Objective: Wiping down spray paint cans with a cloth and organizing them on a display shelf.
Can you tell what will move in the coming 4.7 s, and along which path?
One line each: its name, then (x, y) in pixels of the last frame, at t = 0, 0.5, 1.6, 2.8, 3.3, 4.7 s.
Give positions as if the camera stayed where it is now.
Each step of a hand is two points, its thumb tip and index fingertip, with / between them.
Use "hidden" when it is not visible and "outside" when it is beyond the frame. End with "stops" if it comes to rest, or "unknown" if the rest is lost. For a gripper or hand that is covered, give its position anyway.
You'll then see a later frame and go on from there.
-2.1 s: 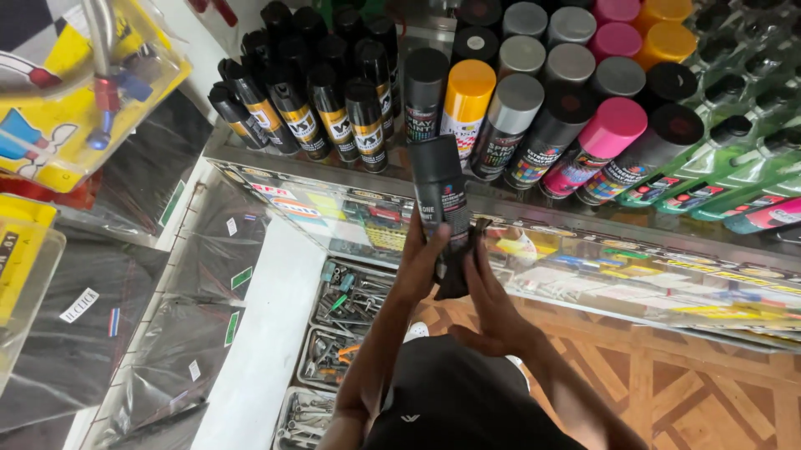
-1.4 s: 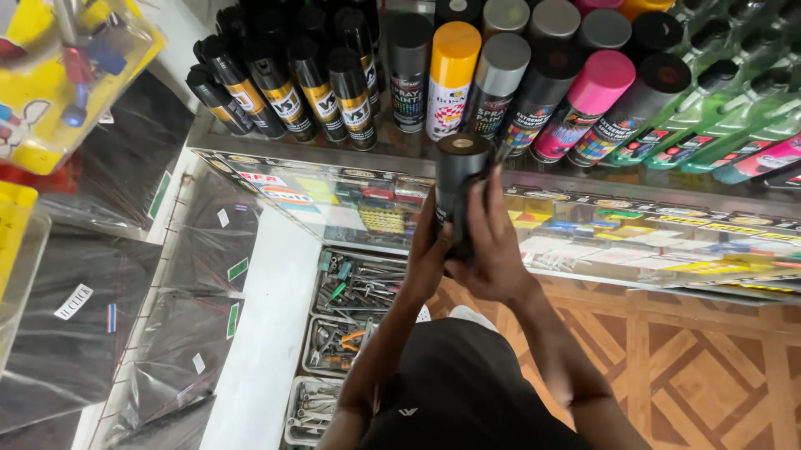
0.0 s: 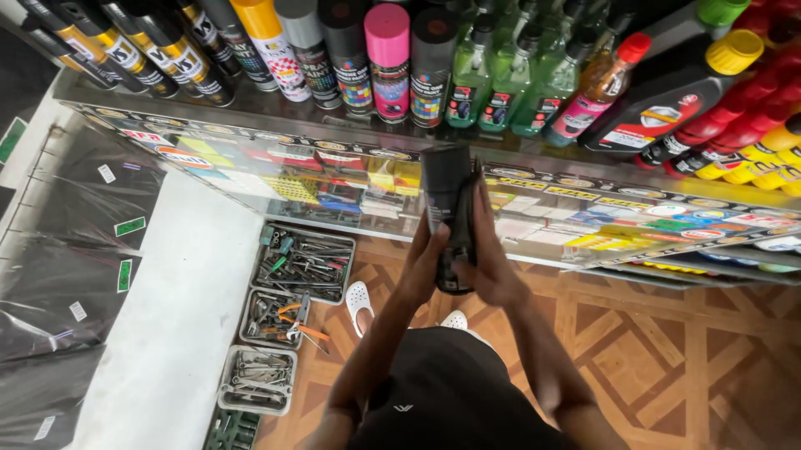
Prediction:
black spray paint can: (449, 215) (463, 194) (405, 173) (400, 181) (401, 180) (408, 171)
dark grey wiping cloth: (467, 219) (491, 185) (424, 203) (412, 200) (402, 216) (416, 218)
left hand: (447, 225)/(435, 197) (457, 218)/(444, 190) (404, 192)/(398, 165) (384, 192)/(382, 161) (388, 198)/(386, 166) (387, 183)/(397, 160)
right hand: (445, 263)/(470, 184) (439, 265)/(460, 198) (408, 226)/(416, 206) (394, 254)/(414, 194) (378, 253)/(403, 186) (401, 269)/(425, 199)

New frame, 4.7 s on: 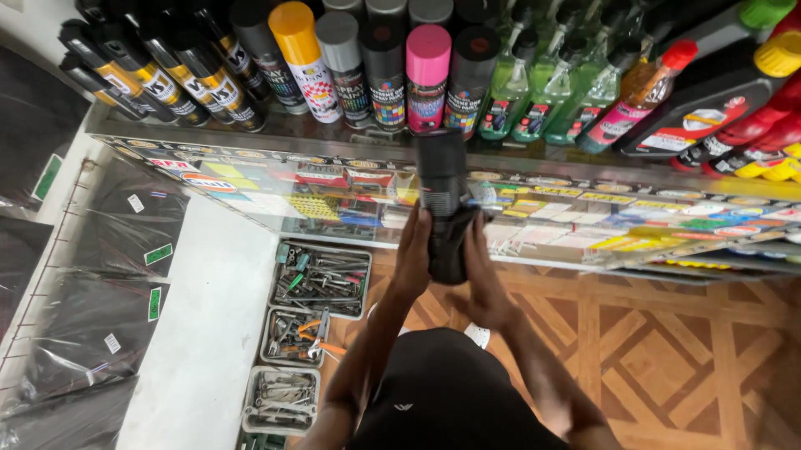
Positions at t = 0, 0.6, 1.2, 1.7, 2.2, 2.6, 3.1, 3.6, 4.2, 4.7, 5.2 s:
black spray paint can: (443, 198) (454, 210) (455, 216) (440, 232) (411, 204) (405, 205) (428, 220) (474, 242) (452, 231) (450, 249) (474, 182)
dark grey wiping cloth: (456, 244) (471, 204) (470, 200) (459, 216) (465, 256) (446, 264) (495, 253) (507, 217) (483, 202) (482, 205) (521, 182)
left hand: (425, 212)/(430, 186) (443, 221)/(444, 196) (442, 223)/(446, 198) (442, 234)/(451, 227) (433, 203)/(417, 190) (427, 205)/(406, 190) (459, 224)/(440, 206) (491, 274)/(480, 238) (471, 260)/(448, 231) (468, 274)/(461, 244) (497, 215)/(458, 185)
right hand: (444, 295)/(464, 225) (452, 264)/(474, 186) (448, 261)/(471, 178) (449, 264)/(460, 198) (459, 311)/(462, 247) (447, 312)/(455, 267) (490, 263)/(489, 267) (486, 251)/(508, 185) (437, 270)/(461, 209) (464, 239)/(474, 212) (479, 209)/(498, 157)

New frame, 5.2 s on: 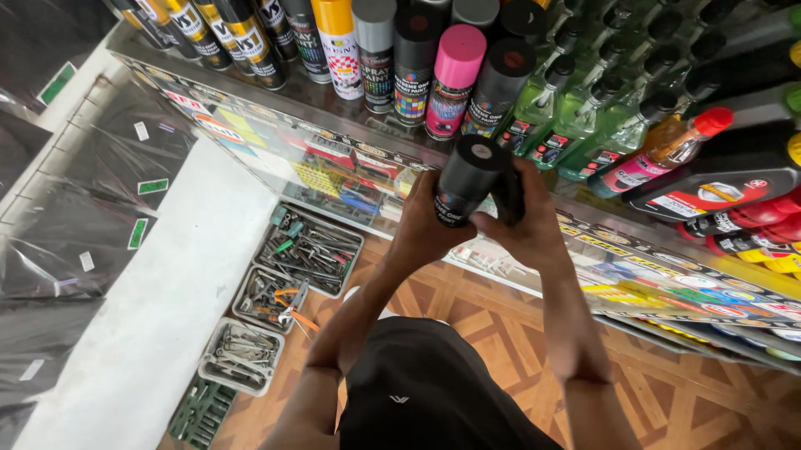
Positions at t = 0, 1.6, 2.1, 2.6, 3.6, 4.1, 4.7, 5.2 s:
black spray paint can: (466, 185) outside outside outside outside stops
dark grey wiping cloth: (509, 195) hidden outside outside outside outside outside (374, 126)
black and gold VS1 spray can: (249, 40) (249, 40) (249, 40) (249, 40) (249, 40) (249, 40) (252, 19) (303, 109)
left hand: (481, 223)/(449, 184) outside outside outside outside outside (270, 36)/(220, 12) (320, 124)/(292, 97)
right hand: (462, 212)/(494, 165) outside outside outside unknown

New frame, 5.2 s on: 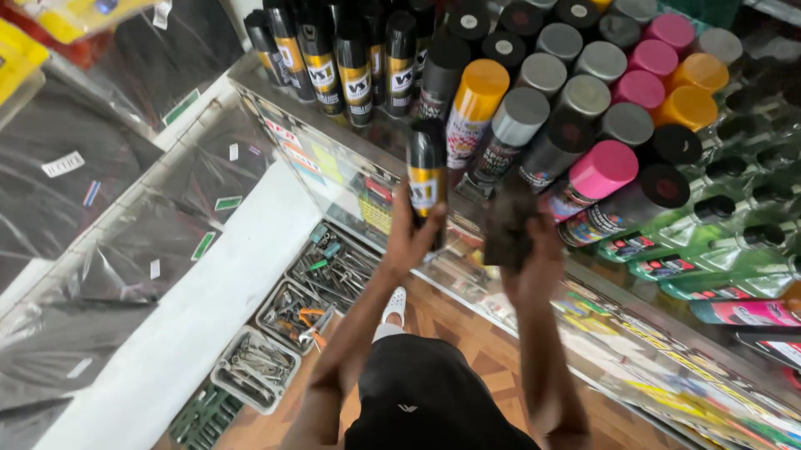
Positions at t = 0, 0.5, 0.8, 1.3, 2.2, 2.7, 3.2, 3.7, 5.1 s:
dark grey wiping cloth: (508, 225) (464, 306) (461, 311) (443, 276) (447, 207) (454, 195) (464, 201) (485, 227) (446, 293)
black and gold VS1 spray can: (425, 183) (474, 284) (472, 279) (432, 250) (412, 222) (423, 205) (447, 213) (468, 238) (444, 237)
left hand: (447, 207)/(423, 173) (455, 286)/(460, 253) (454, 286)/(456, 254) (429, 248)/(434, 225) (413, 229)/(421, 207) (424, 214)/(435, 195) (446, 214)/(450, 198) (460, 236)/(464, 218) (442, 228)/(436, 218)
right hand: (534, 216)/(533, 197) (449, 340)/(463, 281) (443, 361)/(454, 297) (409, 313)/(447, 243) (401, 248)/(452, 191) (410, 238)/(456, 178) (430, 245)/(463, 178) (446, 263)/(490, 197) (422, 336)/(444, 273)

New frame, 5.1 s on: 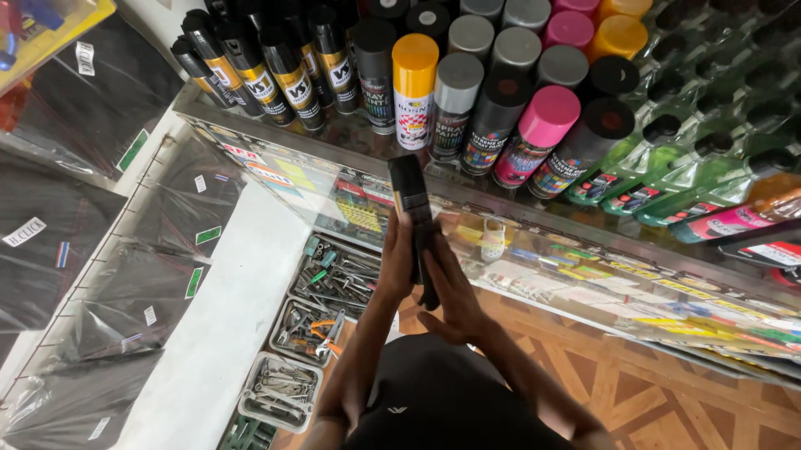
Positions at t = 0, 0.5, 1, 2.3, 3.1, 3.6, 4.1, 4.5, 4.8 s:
dark grey wiping cloth: (429, 269) (432, 236) (440, 207) (449, 245) (464, 223) (450, 249) (467, 271) (481, 279) (489, 255)
black and gold VS1 spray can: (413, 215) (425, 211) (440, 219) (435, 213) (446, 223) (419, 210) (422, 207) (431, 208) (432, 210)
left hand: (412, 208)/(407, 200) (425, 211)/(418, 191) (441, 219)/(433, 203) (436, 219)/(423, 202) (444, 218)/(437, 200) (438, 213)/(427, 200) (447, 211)/(426, 201) (459, 215)/(438, 203) (469, 217)/(439, 199)
right hand: (415, 315)/(423, 250) (416, 287)/(420, 219) (422, 280)/(438, 213) (431, 299)/(446, 234) (449, 272)/(466, 204) (438, 286)/(456, 231) (472, 291)/(468, 258) (488, 266)/(482, 258) (497, 256)/(493, 249)

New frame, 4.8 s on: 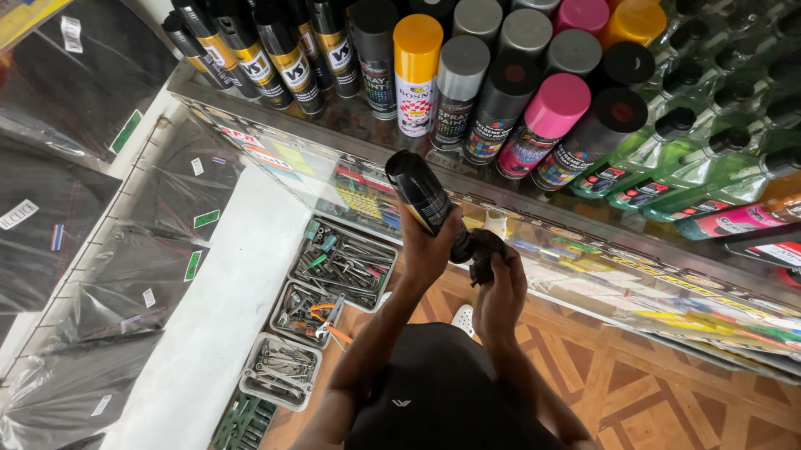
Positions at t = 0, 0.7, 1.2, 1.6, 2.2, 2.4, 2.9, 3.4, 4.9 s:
dark grey wiping cloth: (484, 254) (457, 196) (489, 221) (461, 204) (469, 214) (442, 208) (397, 218) (393, 163) hidden
black and gold VS1 spray can: (428, 206) (453, 221) (464, 229) (463, 261) (448, 233) (413, 204) (359, 193) (295, 125) (310, 40)
left hand: (465, 214)/(435, 195) (459, 238)/(436, 203) (481, 262)/(456, 220) (480, 286)/(475, 263) (454, 247)/(452, 221) (423, 214)/(411, 185) (382, 200)/(355, 180) (327, 141)/(296, 120) (335, 84)/(305, 66)
right hand: (493, 254)/(488, 248) (427, 274)/(437, 209) (457, 276)/(496, 201) (476, 246)/(482, 191) (463, 239)/(470, 194) (434, 269)/(437, 220) (407, 252)/(397, 207) (393, 158)/(387, 142) (318, 14)/outside

